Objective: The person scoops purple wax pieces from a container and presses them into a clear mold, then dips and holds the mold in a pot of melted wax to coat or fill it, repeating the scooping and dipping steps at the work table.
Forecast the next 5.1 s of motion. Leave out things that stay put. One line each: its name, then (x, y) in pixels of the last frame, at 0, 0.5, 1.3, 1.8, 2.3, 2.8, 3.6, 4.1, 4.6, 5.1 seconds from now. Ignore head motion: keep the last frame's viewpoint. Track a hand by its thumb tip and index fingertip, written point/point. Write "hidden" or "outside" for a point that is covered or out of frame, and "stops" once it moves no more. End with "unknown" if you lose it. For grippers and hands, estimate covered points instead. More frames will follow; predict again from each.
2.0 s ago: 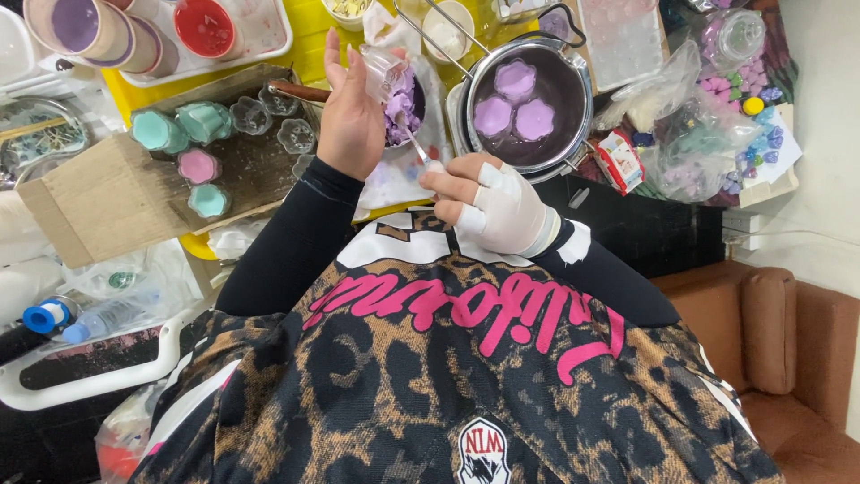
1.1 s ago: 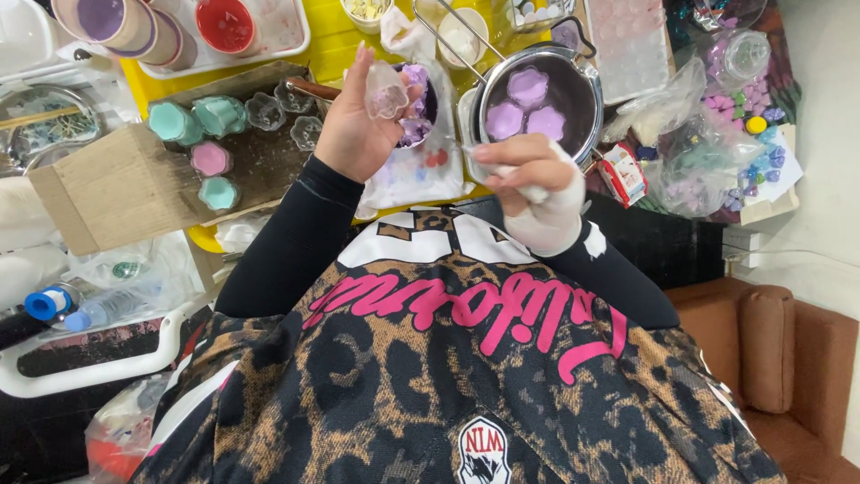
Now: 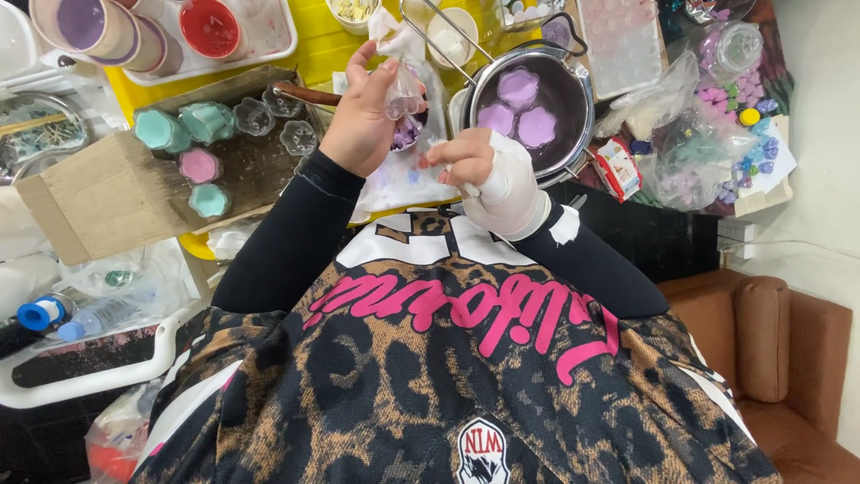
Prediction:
white-handled palette knife: (433, 145) (435, 147) (431, 128) (434, 134) (449, 143) (443, 147) (431, 135) (436, 137) (437, 137) (429, 133)
left hand: (389, 63)/(380, 41) (385, 58)/(373, 35) (391, 64)/(372, 46) (391, 66)/(371, 49) (390, 68)/(371, 51) (390, 72)/(371, 53) (382, 62)/(388, 57) (391, 52)/(380, 36) (391, 53)/(374, 33) (387, 56)/(372, 45)
right hand: (451, 170)/(451, 173) (453, 175)/(454, 181) (442, 155)/(446, 159) (442, 161)/(454, 164) (459, 173)/(470, 179) (464, 182)/(460, 179) (442, 154)/(447, 158) (449, 166)/(454, 171) (446, 169)/(451, 173) (443, 168)/(441, 167)

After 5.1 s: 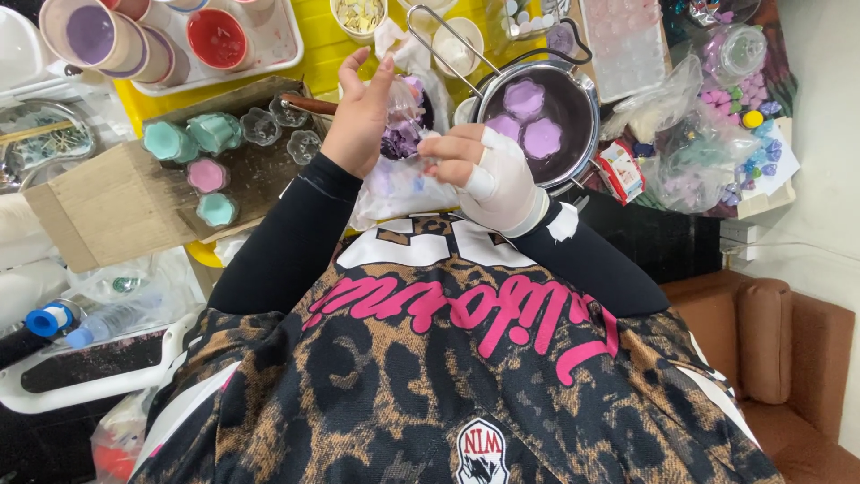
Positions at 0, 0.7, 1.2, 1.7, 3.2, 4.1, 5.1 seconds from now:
white-handled palette knife: (427, 138) (423, 152) (429, 167) (432, 136) stops
left hand: (386, 62)/(371, 51) (387, 62)/(369, 55) (388, 68)/(368, 58) (385, 67)/(368, 47) (378, 67)/(370, 51) (381, 74)/(366, 59) (376, 71)/(353, 53)
right hand: (442, 173)/(439, 172) (440, 186)/(436, 185) (451, 205)/(441, 202) (452, 164)/(451, 164) (447, 174)/(451, 179) (460, 173)/(460, 174) (460, 162)/(463, 166)

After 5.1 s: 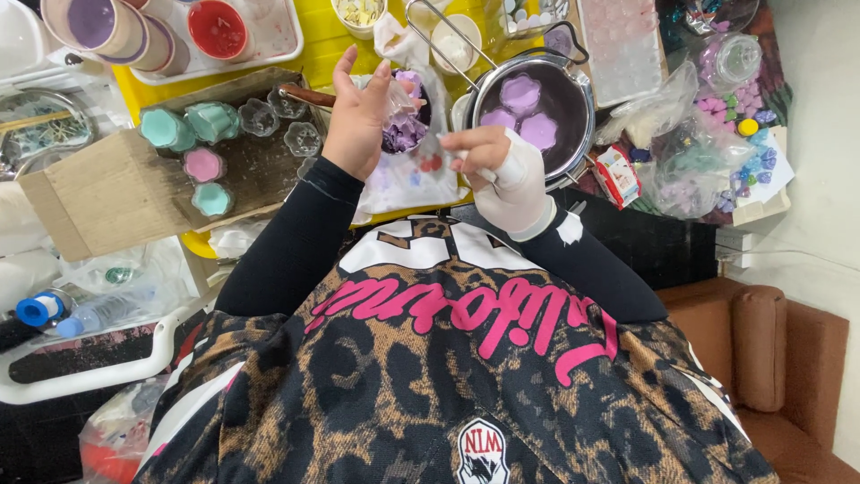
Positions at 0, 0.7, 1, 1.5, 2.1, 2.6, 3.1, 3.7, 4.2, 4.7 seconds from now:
clear flower-shaped mold: (399, 102) (393, 100) (377, 101) (370, 142) (350, 195) (351, 183) (334, 164) (329, 149) stops
white-handled palette knife: (443, 138) (434, 138) (449, 158) (475, 171) (499, 172) (502, 171) (502, 174) (501, 185) stops
left hand: (383, 68)/(359, 48) (376, 67)/(356, 51) (345, 67)/(368, 64) (344, 124)/(378, 106) (340, 206)/(343, 169) (350, 213)/(350, 164) (337, 183)/(326, 142) (317, 168)/(311, 120) (420, 133)/(403, 124) (431, 144)/(419, 83)
right hand: (466, 161)/(470, 165) (451, 166)/(452, 166) (461, 181)/(471, 186) (473, 179)/(487, 179) (488, 175)/(503, 177) (493, 176)/(506, 179) (497, 183)/(511, 181) (497, 208)/(512, 208) stops

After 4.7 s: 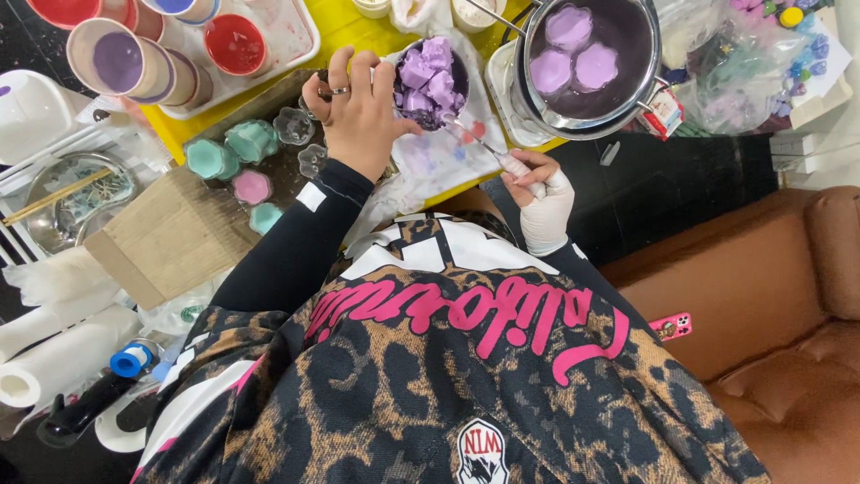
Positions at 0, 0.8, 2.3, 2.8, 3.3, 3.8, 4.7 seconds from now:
white-handled palette knife: (500, 156) (493, 153) (495, 170) (481, 172) (501, 156) (491, 160) (381, 147)
left hand: (420, 131)/(388, 73) (400, 127)/(388, 81) (366, 94)/(379, 76) (369, 96)/(381, 78) (366, 101)/(383, 80) (347, 110)/(357, 111) (363, 136)/(340, 105)
right hand: (505, 181)/(522, 181) (502, 173)/(520, 178) (501, 196)/(510, 206) (495, 198)/(494, 195) (519, 170)/(531, 166) (502, 186)/(518, 184) (396, 142)/(396, 113)

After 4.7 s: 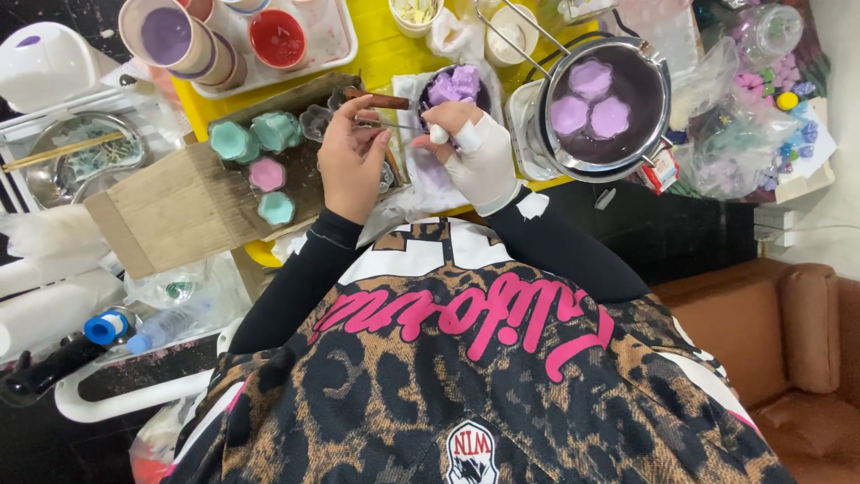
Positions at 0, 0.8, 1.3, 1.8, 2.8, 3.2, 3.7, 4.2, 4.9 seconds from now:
white-handled palette knife: (437, 130) (382, 100) (385, 98) (391, 130) stops
long metal stirring rod: (398, 125) (376, 116) (385, 114) (490, 90) (654, 99) (656, 116) (652, 115) (628, 113) (692, 115)
flower mold filled with purple wax: (609, 117) (609, 117) (609, 117) (609, 117) (609, 117) (609, 117) (609, 117) (502, 132) (510, 121)
left hand: (387, 133)/(370, 100) (377, 124)/(368, 118) (383, 123)/(383, 113) (388, 130)/(384, 113) (408, 152)/(394, 141) (477, 164)/(454, 123) (480, 161)/(486, 111) (487, 140)/(499, 113) (503, 143)/(512, 101)
right hand: (422, 142)/(428, 113) (382, 115)/(385, 85) (399, 135)/(397, 112) (480, 90)/(486, 82) (742, 93)/(730, 88) (756, 115)/(741, 107) (743, 110)/(735, 100) (696, 95)/(690, 93) (818, 120)/(803, 101)

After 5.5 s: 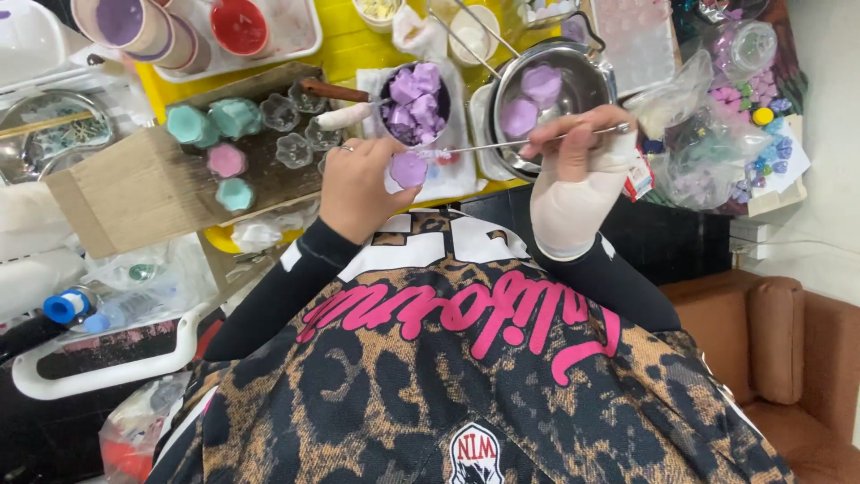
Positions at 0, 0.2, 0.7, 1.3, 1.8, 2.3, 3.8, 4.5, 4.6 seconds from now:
long metal stirring rod: (517, 142) (494, 158) (457, 179) (443, 180) (441, 177) (436, 179) (428, 179) stops
flower mold filled with purple wax: (407, 168) (413, 168) (430, 173) (430, 176) (427, 175) (423, 176) (414, 179) stops
left hand: (414, 187)/(402, 156) (418, 187)/(410, 155) (431, 197)/(426, 161) (438, 192)/(428, 166) (432, 193)/(427, 165) (432, 191)/(426, 163) (425, 196)/(421, 167) stops
right hand: (584, 130)/(587, 120) (521, 155)/(526, 147) (462, 182)/(460, 183) (445, 185)/(441, 183) (440, 190)/(445, 192) (455, 185)/(452, 189) (437, 199)/(438, 195) (454, 190)/(455, 199) (450, 183)/(455, 197)

